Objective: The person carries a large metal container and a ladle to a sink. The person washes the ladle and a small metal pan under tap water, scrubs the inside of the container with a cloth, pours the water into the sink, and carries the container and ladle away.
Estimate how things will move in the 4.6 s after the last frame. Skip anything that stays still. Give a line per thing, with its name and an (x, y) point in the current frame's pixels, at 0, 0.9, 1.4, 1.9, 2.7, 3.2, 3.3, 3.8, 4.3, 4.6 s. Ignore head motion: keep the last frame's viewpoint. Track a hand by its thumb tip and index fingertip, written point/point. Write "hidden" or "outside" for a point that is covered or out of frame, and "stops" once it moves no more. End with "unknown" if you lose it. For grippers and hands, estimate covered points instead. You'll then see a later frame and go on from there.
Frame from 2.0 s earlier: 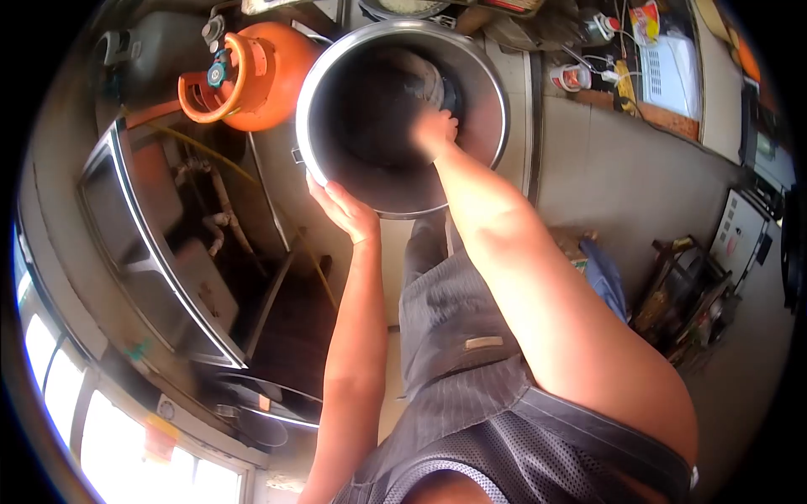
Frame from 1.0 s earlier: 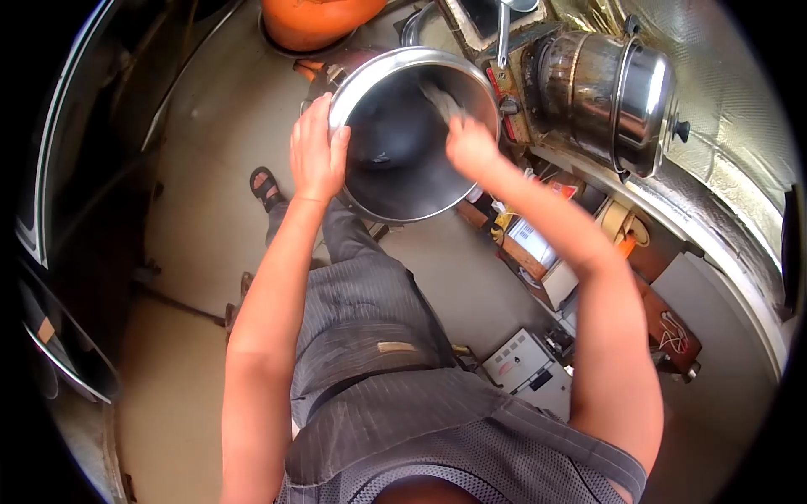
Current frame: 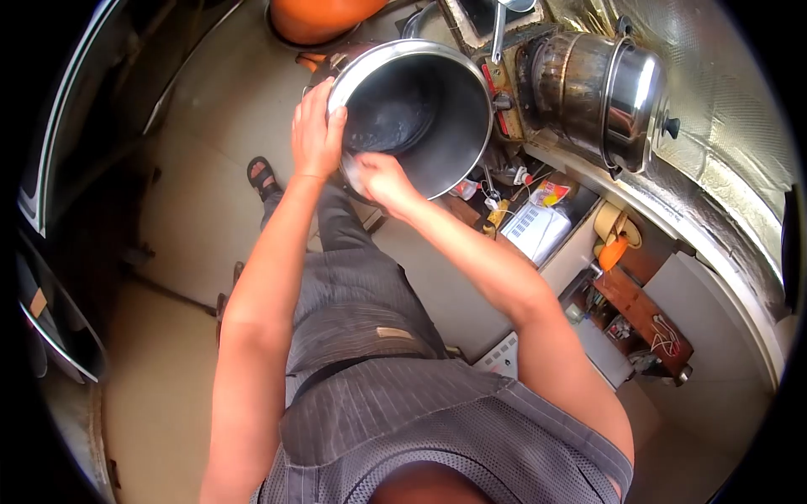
gray cleaning cloth: (354, 173) (341, 99) (413, 106) (451, 79) (387, 96) (379, 126) (397, 146) (445, 173) (426, 138) (431, 149)
left hand: (345, 109)/(331, 81) (351, 108)/(333, 83) (352, 111)/(335, 83) (354, 112)/(335, 79) (326, 154)/(314, 124) (391, 133)/(367, 141) (398, 121)/(391, 134) (452, 143)/(455, 156) (419, 175)/(416, 157) (420, 174)/(420, 151)
right hand: (365, 174)/(363, 176) (327, 105)/(324, 99) (398, 120)/(395, 118) (449, 72)/(444, 73) (394, 101)/(408, 99) (388, 140)/(380, 131) (413, 156)/(405, 147) (470, 138)/(449, 118) (431, 124)/(425, 141) (442, 123)/(423, 122)

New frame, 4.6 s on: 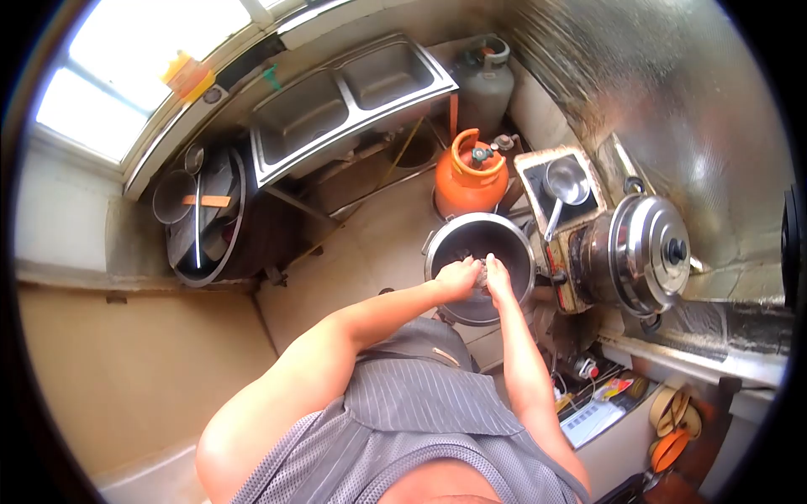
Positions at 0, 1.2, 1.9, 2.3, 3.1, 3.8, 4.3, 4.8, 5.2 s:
gray cleaning cloth: (480, 272) (488, 276) (499, 274) (485, 289) (476, 277) (378, 272) (382, 314) (421, 315) (432, 282)
left hand: (469, 283)/(472, 269) (480, 278)/(480, 273) (490, 275)/(496, 265) (469, 292)/(483, 278) (452, 272)/(461, 282) (410, 249)/(427, 250) (385, 285)/(398, 290) (388, 290)/(393, 296) (440, 251)/(436, 230)
right hand: (489, 256)/(483, 259) (485, 275)/(487, 268) (485, 282)/(487, 283) (487, 298)/(496, 276) (505, 292)/(507, 284) (386, 302)/(376, 273) (395, 327)/(430, 307) (416, 312)/(433, 300) (432, 299)/(432, 294)

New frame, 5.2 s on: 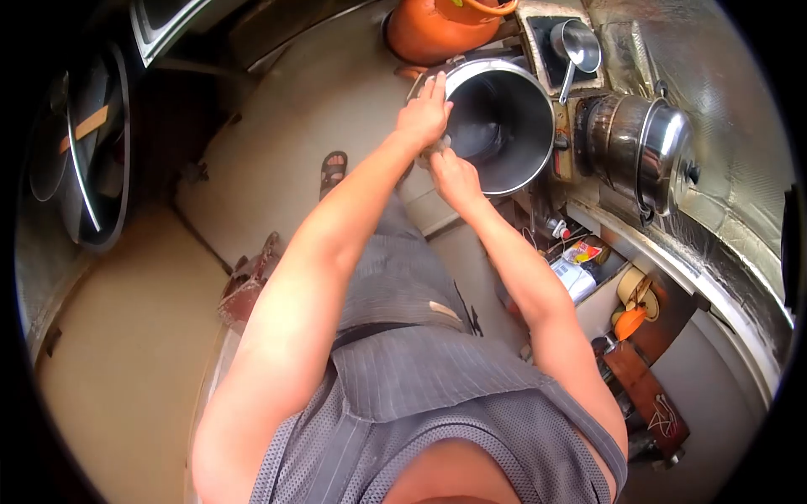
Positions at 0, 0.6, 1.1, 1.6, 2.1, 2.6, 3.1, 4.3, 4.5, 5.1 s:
large steel container: (488, 127) (491, 127) (485, 127) (486, 128) (488, 129) (483, 128) (482, 123) (463, 129) (465, 130) (474, 127)
gray cleaning cloth: (438, 147) (425, 97) (516, 102) (485, 184) (463, 171) (522, 127) (560, 305) (573, 338) stops
left hand: (449, 106)/(439, 76) (417, 84)/(417, 87) (436, 123)/(419, 99) (437, 122)/(419, 101) (441, 122)/(422, 103) (442, 110)/(418, 99) (440, 105)/(419, 99) (417, 63)/(411, 74) (428, 62)/(423, 75) (440, 59)/(428, 54)
right hand: (438, 170)/(439, 164) (442, 89)/(449, 85) (553, 96)/(552, 107) (516, 172)/(519, 160) (482, 170)/(482, 166) (549, 147)/(550, 137) (597, 335)/(594, 329) (531, 157)/(527, 160) (528, 157)/(526, 156) (530, 158)/(525, 152)

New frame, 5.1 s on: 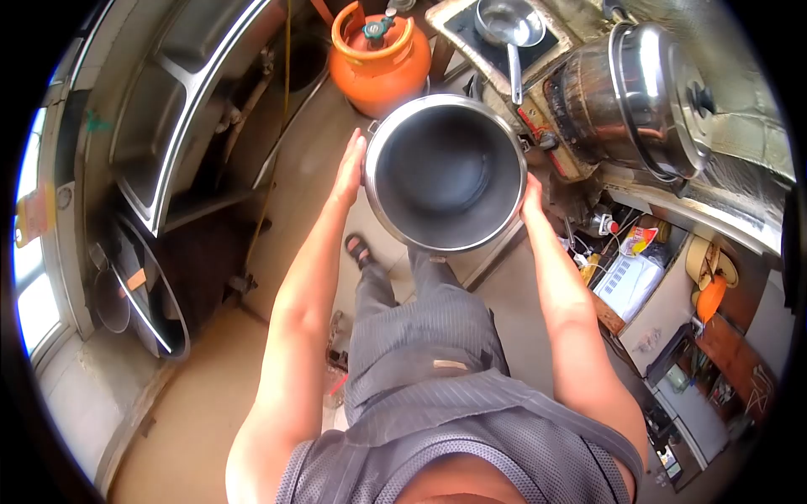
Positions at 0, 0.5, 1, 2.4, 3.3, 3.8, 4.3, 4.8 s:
large steel container: (445, 174) (314, 209) (228, 281) (135, 153) (120, 157) (111, 155) (94, 161) (102, 143)
left hand: (358, 139)/(356, 133) (206, 222)/(244, 211) (160, 324)/(162, 289) (113, 211)/(149, 198) (135, 209)/(151, 199) (137, 208)/(152, 194) (136, 208)/(144, 186) unknown
right hand: (522, 176)/(513, 171) (423, 158)/(422, 166) (304, 208)/(303, 208) (141, 39)/(160, 26) (105, 72)/(110, 57) (92, 81)/(98, 68) (72, 97)/(76, 86) (67, 100)/(76, 87)

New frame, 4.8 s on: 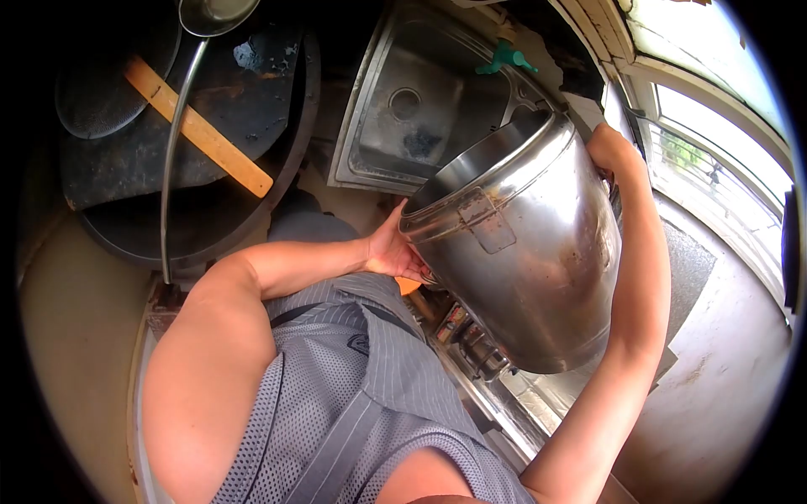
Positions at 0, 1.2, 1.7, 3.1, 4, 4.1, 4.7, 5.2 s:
large steel container: (517, 239) (433, 312) (338, 309) (328, 317) (368, 433) (365, 441) (338, 464) (322, 481)
long-handled steel ladle: (173, 132) (173, 132) (173, 132) (432, 367) (360, 445) (353, 447) (331, 454) (316, 474)
right hand: (597, 149)/(593, 149) (494, 306)/(494, 297) (420, 264)/(417, 251) (386, 415)/(389, 401) (342, 460)/(341, 455) (338, 460)/(334, 455) (333, 462)/(331, 457) (312, 478)/(312, 475)

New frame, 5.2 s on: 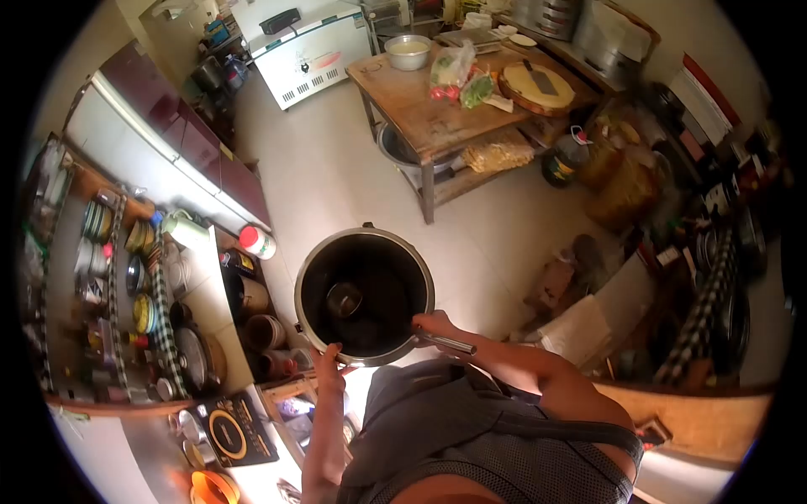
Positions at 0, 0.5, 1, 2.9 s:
large steel container: (364, 296) (304, 148) (272, 90) (227, 42)
long-handled steel ladle: (397, 325) (324, 168) (288, 97) (231, 44)
left hand: (338, 348)/(321, 335) (274, 175)/(270, 174) (255, 104)/(251, 110) (218, 48)/(216, 51)
right hand: (412, 322)/(413, 327) (332, 166)/(334, 172) (294, 91)/(295, 96) (231, 45)/(232, 44)

